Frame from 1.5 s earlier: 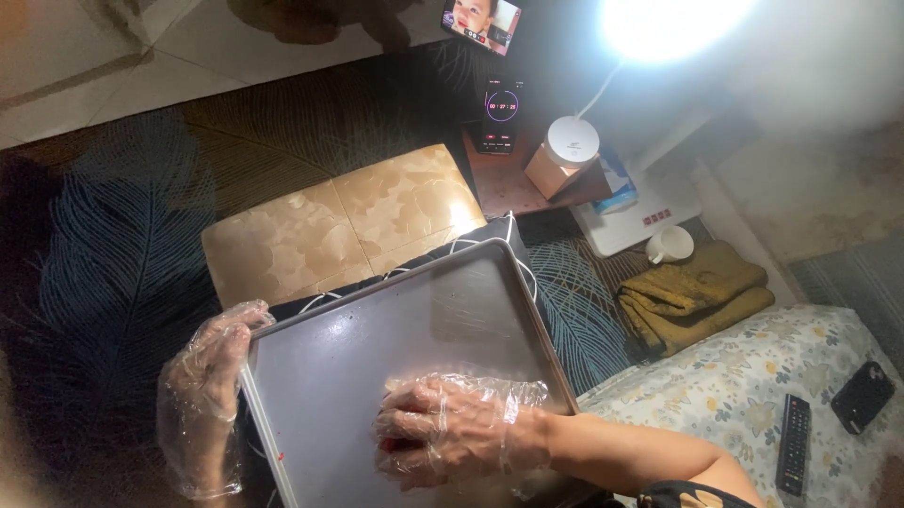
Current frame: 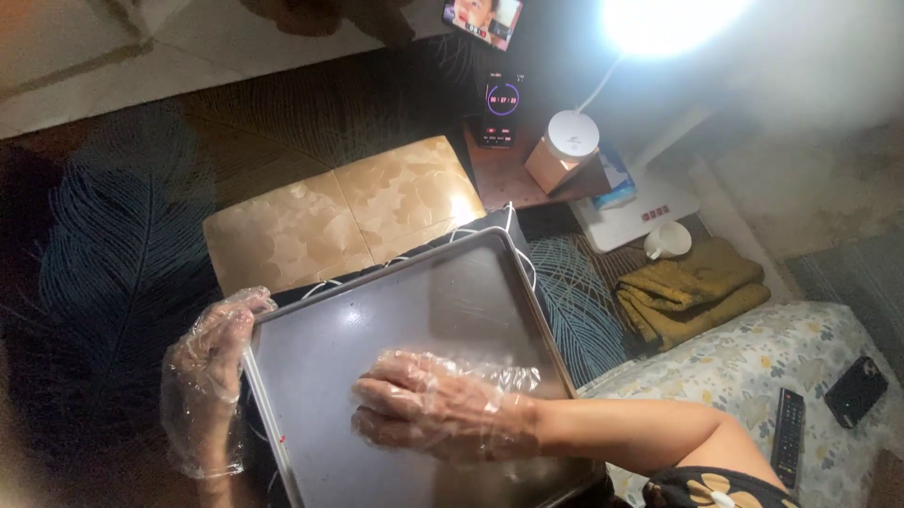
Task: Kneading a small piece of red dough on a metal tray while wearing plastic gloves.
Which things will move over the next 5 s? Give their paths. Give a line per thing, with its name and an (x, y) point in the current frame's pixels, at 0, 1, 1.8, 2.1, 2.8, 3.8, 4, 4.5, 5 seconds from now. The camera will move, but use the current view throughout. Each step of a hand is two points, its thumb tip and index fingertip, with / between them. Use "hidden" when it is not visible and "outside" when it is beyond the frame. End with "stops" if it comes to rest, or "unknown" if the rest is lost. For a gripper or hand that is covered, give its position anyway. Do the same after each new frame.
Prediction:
right hand: (382, 428)/(345, 426) (381, 403)/(360, 401) (375, 405)/(352, 398) (386, 463)/(359, 391) (399, 342)/(406, 339) (406, 407)/(365, 399) (398, 428)/(362, 395) (401, 400)/(362, 394) (383, 425)/(369, 396)

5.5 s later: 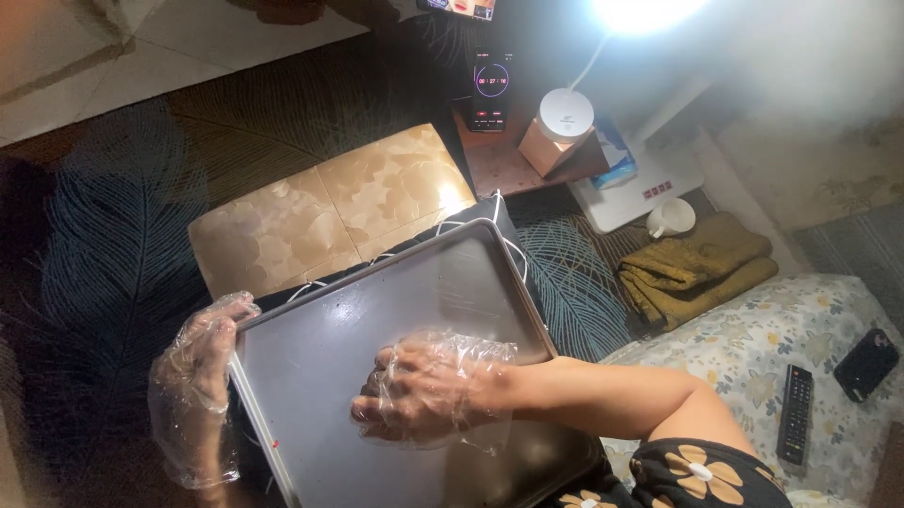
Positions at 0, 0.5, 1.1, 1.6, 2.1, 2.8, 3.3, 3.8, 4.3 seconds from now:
right hand: (376, 434)/(357, 402) (362, 430)/(362, 407) (384, 428)/(360, 400) (392, 414)/(354, 401) (365, 430)/(355, 403) (394, 420)/(395, 414) (381, 445)/(402, 425) (406, 433)/(384, 420) (372, 428)/(393, 408)

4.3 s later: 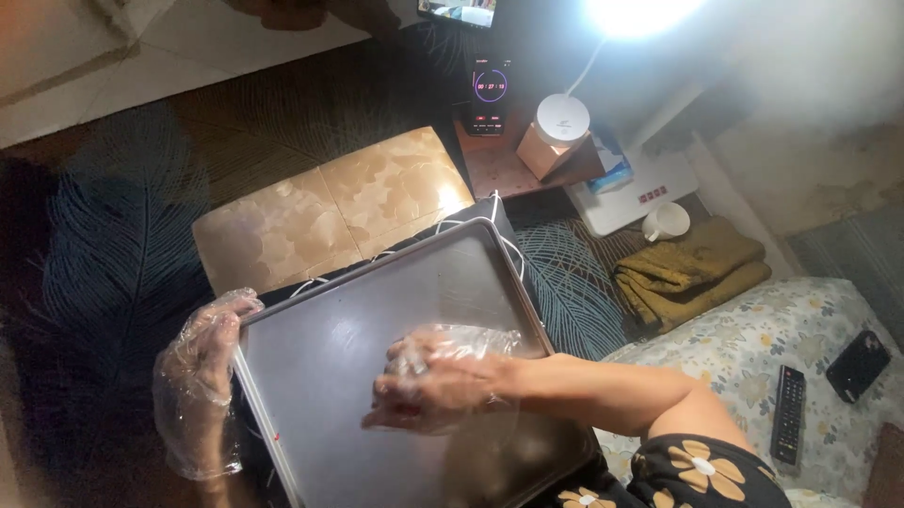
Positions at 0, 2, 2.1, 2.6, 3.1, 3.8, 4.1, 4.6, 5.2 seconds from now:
right hand: (373, 423)/(394, 404) (379, 471)/(387, 429) (394, 495)/(364, 433) (380, 460)/(383, 422) (380, 460)/(385, 424) (381, 456)/(380, 421) (384, 457)/(381, 424) (401, 451)/(373, 420) (379, 455)/(381, 422)

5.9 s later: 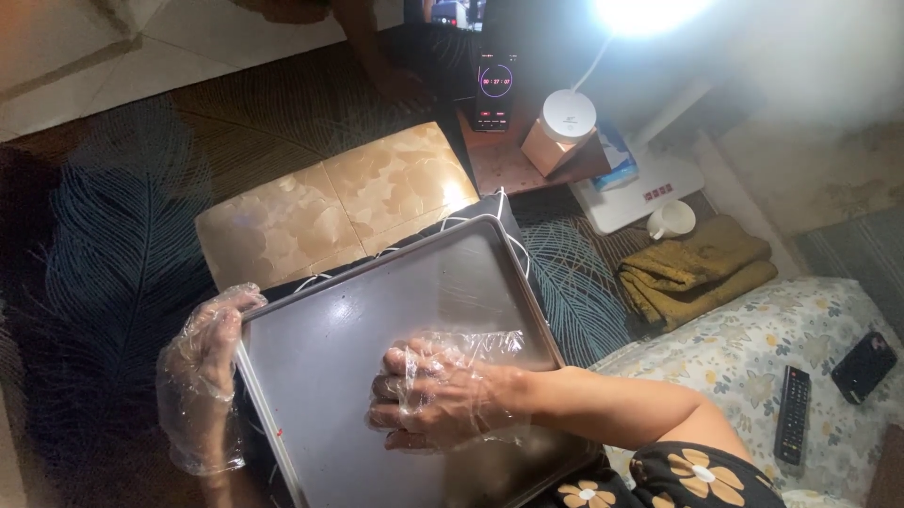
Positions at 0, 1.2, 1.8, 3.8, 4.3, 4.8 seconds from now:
right hand: (385, 448)/(381, 413) (388, 444)/(377, 411) (383, 441)/(378, 410) (369, 454)/(358, 409) (372, 462)/(350, 438) (371, 456)/(391, 430)

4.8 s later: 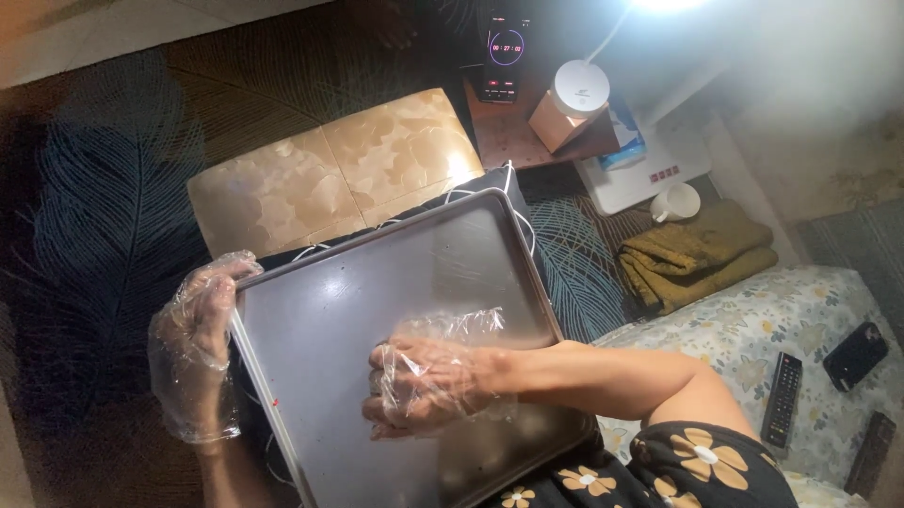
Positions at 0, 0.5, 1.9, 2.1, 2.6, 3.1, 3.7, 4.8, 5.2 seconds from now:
right hand: (369, 433)/(389, 408) (382, 400)/(393, 385) (369, 404)/(366, 376) (370, 403)/(363, 373) (371, 404)/(365, 373) (368, 403)/(367, 375) (379, 402)/(363, 369) (401, 373)/(354, 369) (399, 392)/(350, 385)

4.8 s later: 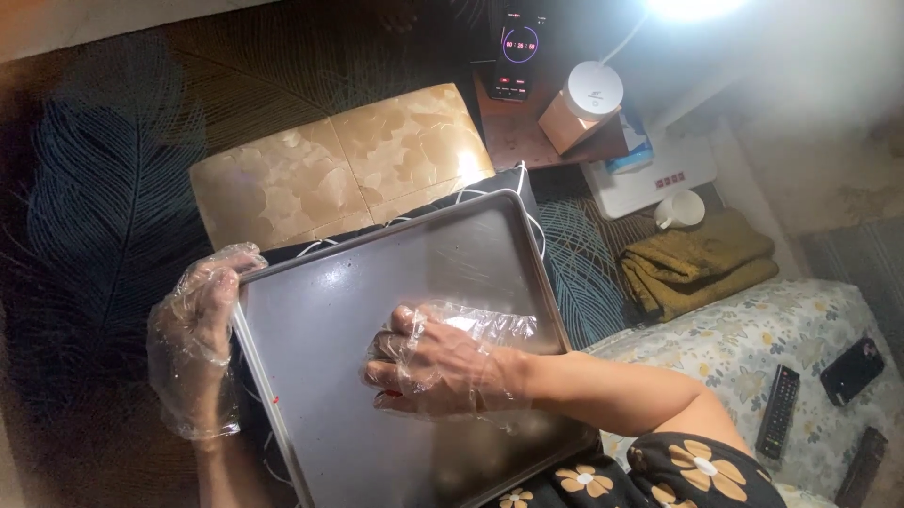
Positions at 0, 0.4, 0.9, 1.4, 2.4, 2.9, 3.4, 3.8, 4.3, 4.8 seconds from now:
right hand: (405, 373)/(359, 368) (402, 392)/(355, 384) (397, 387)/(377, 364) (381, 402)/(383, 381) (377, 405)/(380, 380) (409, 384)/(364, 365) (431, 348)/(360, 370) (377, 402)/(380, 378) (392, 400)/(373, 368) (388, 397)/(370, 368)

